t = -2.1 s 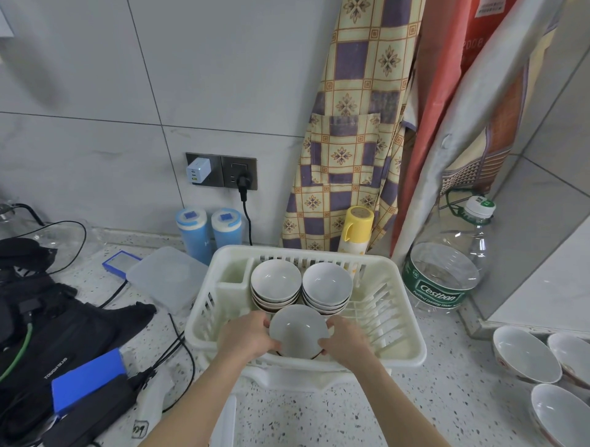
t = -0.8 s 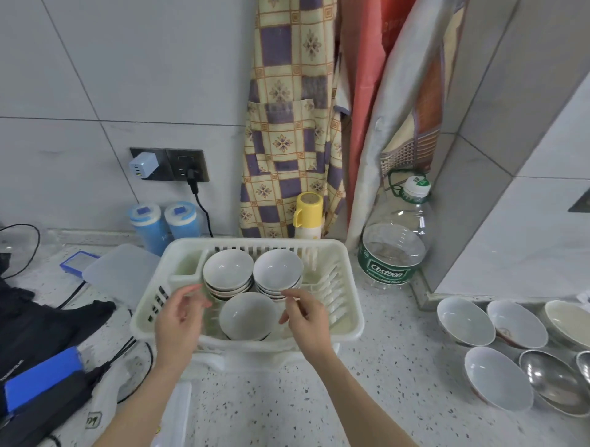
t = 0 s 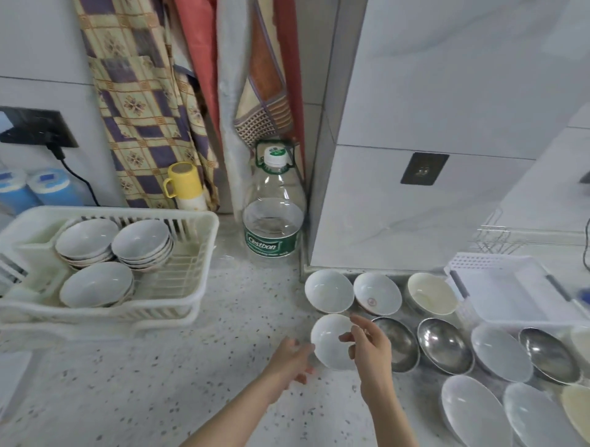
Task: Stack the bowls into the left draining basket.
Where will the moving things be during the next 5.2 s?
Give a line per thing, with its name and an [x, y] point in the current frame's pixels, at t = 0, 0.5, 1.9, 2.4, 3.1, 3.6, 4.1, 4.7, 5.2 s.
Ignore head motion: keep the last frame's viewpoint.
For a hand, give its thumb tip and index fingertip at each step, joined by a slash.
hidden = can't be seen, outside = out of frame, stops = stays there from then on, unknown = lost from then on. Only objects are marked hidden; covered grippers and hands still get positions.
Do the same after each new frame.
white ceramic bowl: [333, 340] [319, 339] [123, 252] outside outside [2, 225] [25, 228] [35, 234] [43, 237]
white ceramic bowl: [329, 291] [329, 291] [275, 251] [142, 244] [92, 273] [96, 281] [98, 284] [98, 284] [88, 283]
left hand: [312, 340]/[302, 341] [300, 360]/[304, 351] [100, 282]/[112, 278] outside outside outside/[0, 244] [9, 252]/[17, 245] [15, 252]/[24, 245] [22, 254]/[32, 246]
right hand: [355, 329]/[348, 317] [373, 335]/[367, 324] [287, 274]/[281, 274] [162, 261]/[154, 265] [120, 270]/[114, 284] [124, 277]/[124, 292] [125, 279]/[119, 295] [126, 278]/[120, 299] [95, 280]/[123, 263]

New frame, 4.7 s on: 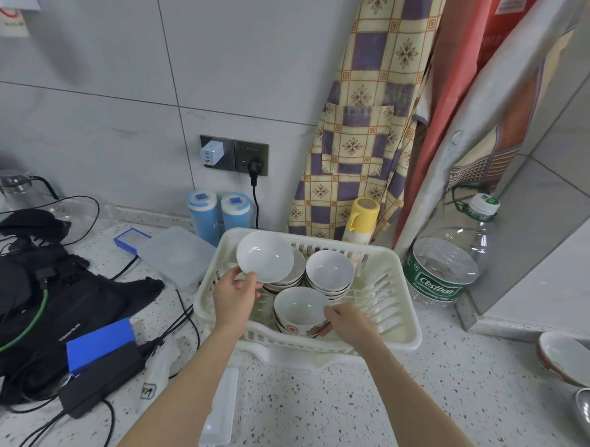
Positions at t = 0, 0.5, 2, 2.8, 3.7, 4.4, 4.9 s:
white ceramic bowl: [265, 257] [271, 261] [305, 303] [300, 306] stops
left hand: [250, 273]/[250, 266] [255, 276]/[255, 268] [283, 301]/[285, 290] [282, 305]/[282, 288] [272, 297]/[267, 306] [267, 277]/[267, 278] [369, 348]/[388, 352]
right hand: [330, 309]/[322, 328] [315, 309]/[324, 292] [329, 316]/[326, 317] [325, 315]/[323, 303] [327, 314]/[322, 327] [339, 298]/[335, 314] [456, 329]/[444, 330]

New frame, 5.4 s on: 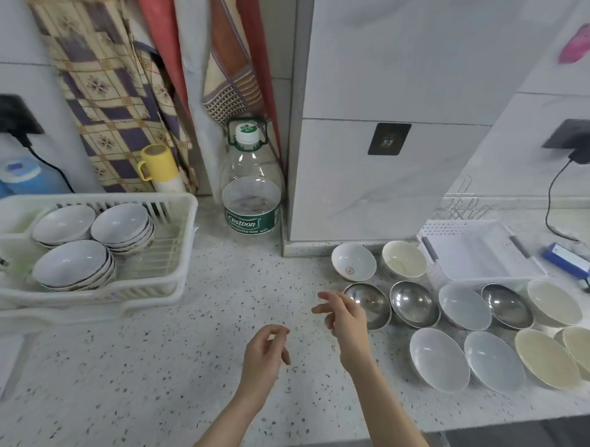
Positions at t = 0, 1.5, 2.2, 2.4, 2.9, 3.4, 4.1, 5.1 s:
white ceramic bowl: [439, 359] [437, 361] [368, 330] [288, 312] [78, 256] [43, 219] [65, 226] [113, 242]
white ceramic bowl: [494, 361] [494, 361] [430, 352] [353, 333] [187, 236] [137, 247] [136, 265] [136, 271]
left hand: [284, 331]/[292, 333] [422, 378]/[413, 361] [348, 357]/[350, 337] [271, 336]/[274, 317] [66, 285]/[69, 269] [41, 247]/[32, 235] [58, 253]/[51, 242] [91, 258]/[95, 248]
right hand: [328, 294]/[317, 294] [498, 383]/[489, 391] [443, 384]/[440, 381] [365, 364]/[365, 357] [203, 259]/[205, 246] [159, 246]/[167, 258] [167, 257]/[167, 257] [158, 234]/[151, 245]

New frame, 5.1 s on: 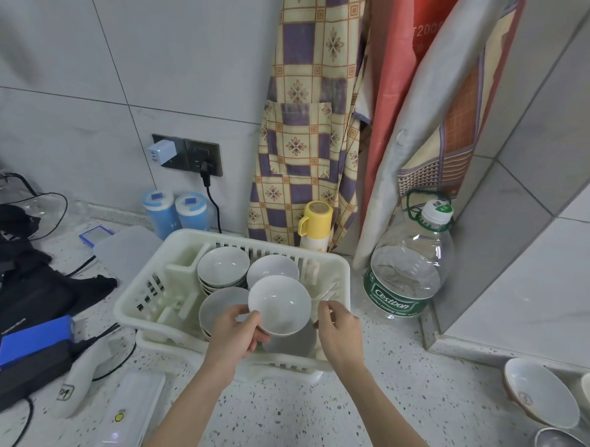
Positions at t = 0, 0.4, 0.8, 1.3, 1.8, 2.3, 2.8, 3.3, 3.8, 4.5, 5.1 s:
white ceramic bowl: [279, 305] [290, 316] [292, 325] [290, 327] [288, 327] stops
left hand: [256, 317]/[259, 306] [265, 326]/[274, 321] [269, 335]/[268, 337] [265, 339]/[259, 356] [263, 340]/[258, 356] [262, 344]/[258, 360] [261, 347]/[257, 359] [268, 340]/[267, 321] [394, 387]/[400, 380] [529, 395]/[527, 411] [513, 400]/[514, 403]
right hand: [322, 305]/[313, 315] [320, 320]/[315, 319] [320, 326]/[324, 335] [319, 330]/[320, 337] [318, 330]/[317, 326] [318, 330]/[314, 334] [312, 323]/[312, 336] [327, 320]/[316, 311] outside/[404, 435] outside outside

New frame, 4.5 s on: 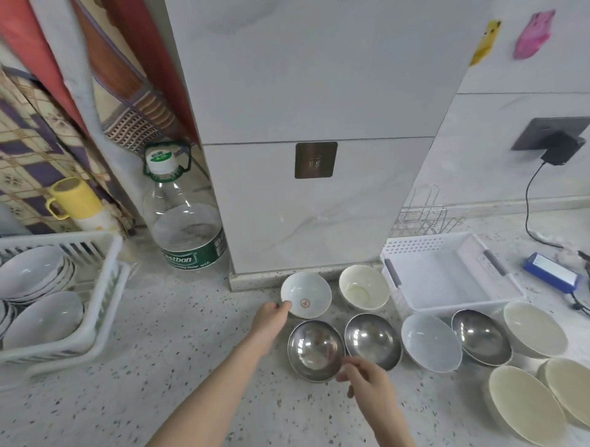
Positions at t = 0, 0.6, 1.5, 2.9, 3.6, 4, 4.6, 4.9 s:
white bowl with red emblem: [306, 295] [303, 294] [284, 294] outside outside outside stops
white ceramic bowl: [431, 343] [431, 343] [434, 347] [75, 291] [43, 289] [38, 310] [28, 319] [32, 319]
left hand: [289, 301]/[286, 314] [286, 308]/[288, 311] [266, 315]/[272, 316] outside outside outside outside outside
right hand: [348, 367]/[339, 362] [392, 370]/[387, 373] [434, 376]/[431, 372] [101, 307]/[89, 309] [65, 292]/[81, 273] [67, 295]/[78, 291] [65, 301]/[73, 307] [70, 305]/[77, 312]

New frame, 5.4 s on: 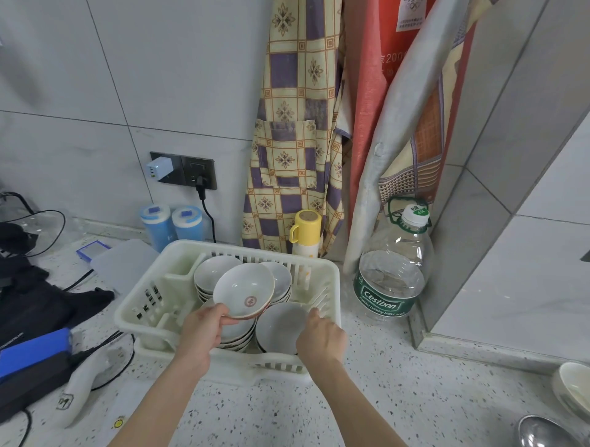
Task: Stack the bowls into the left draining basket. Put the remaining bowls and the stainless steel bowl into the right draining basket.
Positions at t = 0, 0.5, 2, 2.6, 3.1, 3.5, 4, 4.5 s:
white bowl with red emblem: [243, 290] [252, 304] [282, 325] [284, 324] [282, 323] [282, 323] hidden hidden
left hand: [224, 311]/[229, 313] [230, 322]/[235, 325] [262, 324]/[260, 305] [260, 332]/[259, 321] [333, 377]/[336, 387] outside outside outside
right hand: [315, 329]/[315, 313] [313, 320]/[314, 301] [314, 324]/[312, 311] [314, 320]/[310, 305] [400, 387]/[389, 382] outside outside outside

